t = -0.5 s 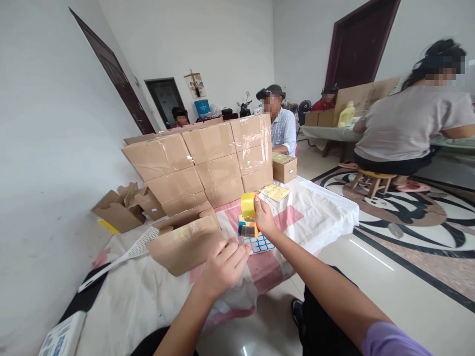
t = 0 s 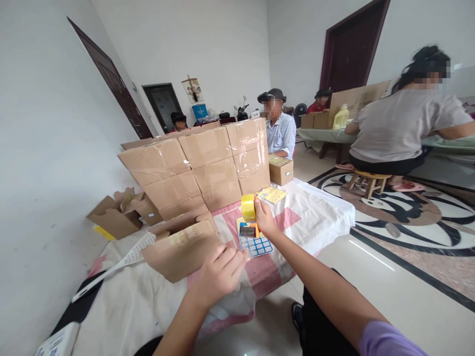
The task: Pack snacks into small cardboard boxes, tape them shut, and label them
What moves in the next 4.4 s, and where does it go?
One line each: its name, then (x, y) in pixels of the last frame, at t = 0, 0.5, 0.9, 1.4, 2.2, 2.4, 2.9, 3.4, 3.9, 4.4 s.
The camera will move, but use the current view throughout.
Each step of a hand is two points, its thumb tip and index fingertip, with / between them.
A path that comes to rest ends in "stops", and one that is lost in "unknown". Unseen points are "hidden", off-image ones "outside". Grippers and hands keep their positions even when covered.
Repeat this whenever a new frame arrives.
tape dispenser with yellow tape roll: (249, 216) (253, 216) (255, 216) (256, 215) (262, 211) (262, 211) (262, 212) (264, 211) (264, 211) (256, 217)
left hand: (245, 256)/(247, 256) (254, 264)/(255, 261) (256, 263)/(257, 261) (256, 262)/(258, 259) (254, 255)/(263, 241) (258, 260)/(264, 248) (254, 248)/(243, 232) (263, 259)/(261, 264) (256, 250)/(253, 257) (244, 241)/(243, 254)
right hand: (255, 198)/(252, 209) (258, 199)/(256, 209) (253, 205)/(252, 206) (255, 205)/(254, 204) (262, 199)/(261, 199) (262, 201)/(260, 200) (261, 201)/(260, 200) (264, 199)/(263, 199) (264, 200)/(262, 198) (255, 208)/(254, 208)

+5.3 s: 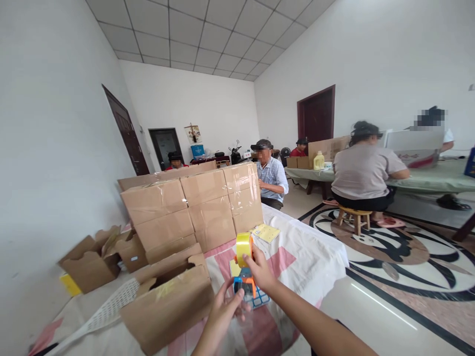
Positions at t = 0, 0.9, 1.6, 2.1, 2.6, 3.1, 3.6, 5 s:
tape dispenser with yellow tape roll: (244, 262) (247, 261) (246, 260) (251, 259) (252, 253) (254, 255) hidden (249, 267)
left hand: (242, 287)/(237, 277) (251, 297)/(257, 310) (251, 295)/(251, 316) (253, 298)/(256, 320) (250, 298)/(246, 337) (251, 299)/(250, 335) (251, 298)/(261, 313) (251, 302)/(257, 316)
right hand: (242, 252)/(242, 256) (245, 252)/(245, 254) (245, 248)/(244, 248) (251, 250)/(249, 247) (249, 254)/(251, 251) (253, 252)/(252, 248) unknown

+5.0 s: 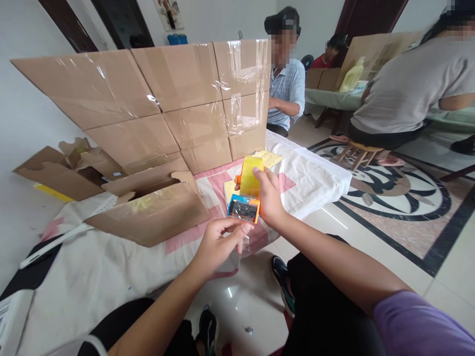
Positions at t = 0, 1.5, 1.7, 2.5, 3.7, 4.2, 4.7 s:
tape dispenser with yellow tape roll: (249, 188) (261, 176) (264, 165) (277, 169) stops
strip of clear tape: hidden (245, 235) (244, 228) (219, 191) (133, 186) (145, 181) (145, 195)
left hand: (248, 222)/(252, 233) (244, 221)/(255, 234) (241, 217)/(247, 211) (219, 204)/(207, 179) (96, 189)/(90, 179) (132, 196)/(139, 194) (164, 204)/(161, 186)
right hand: (254, 165)/(250, 172) (267, 152)/(261, 161) (267, 151)/(266, 154) (238, 178)/(237, 181) (191, 173)/(195, 161) (197, 155)/(207, 147) (173, 181)/(182, 165)

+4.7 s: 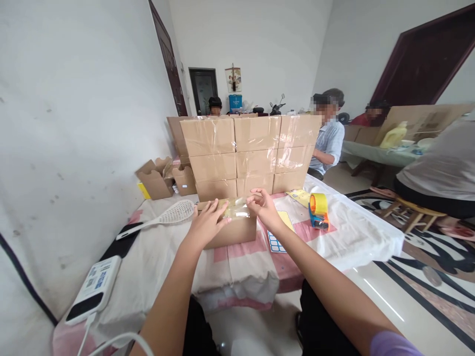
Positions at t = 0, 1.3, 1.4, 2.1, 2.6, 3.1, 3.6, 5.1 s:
yellow sheet of blue-bordered labels: (281, 232) (281, 232) (281, 232) (281, 232) (281, 232) (281, 232) (281, 232) (297, 222)
right hand: (247, 202)/(252, 192) (240, 207)/(241, 198) (241, 207)/(240, 199) (243, 207)/(242, 197) (242, 207)/(242, 195) (244, 198)/(249, 196) (286, 225)/(290, 219) (297, 240)/(294, 240)

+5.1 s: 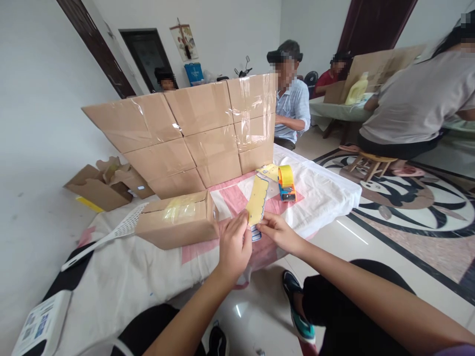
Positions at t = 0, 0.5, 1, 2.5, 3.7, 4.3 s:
small white label sticker: hidden (234, 214) (238, 215) (225, 225) (219, 216) (219, 214)
left hand: (247, 226)/(254, 211) (234, 214)/(233, 209) (236, 217)/(235, 219) (222, 227)/(224, 226) (215, 221)/(216, 224) (171, 208)/(172, 202)
right hand: (254, 226)/(253, 226) (264, 206)/(264, 203) (242, 218)/(239, 216) (251, 205)/(253, 212) (218, 216)/(220, 221) (222, 212)/(223, 217)

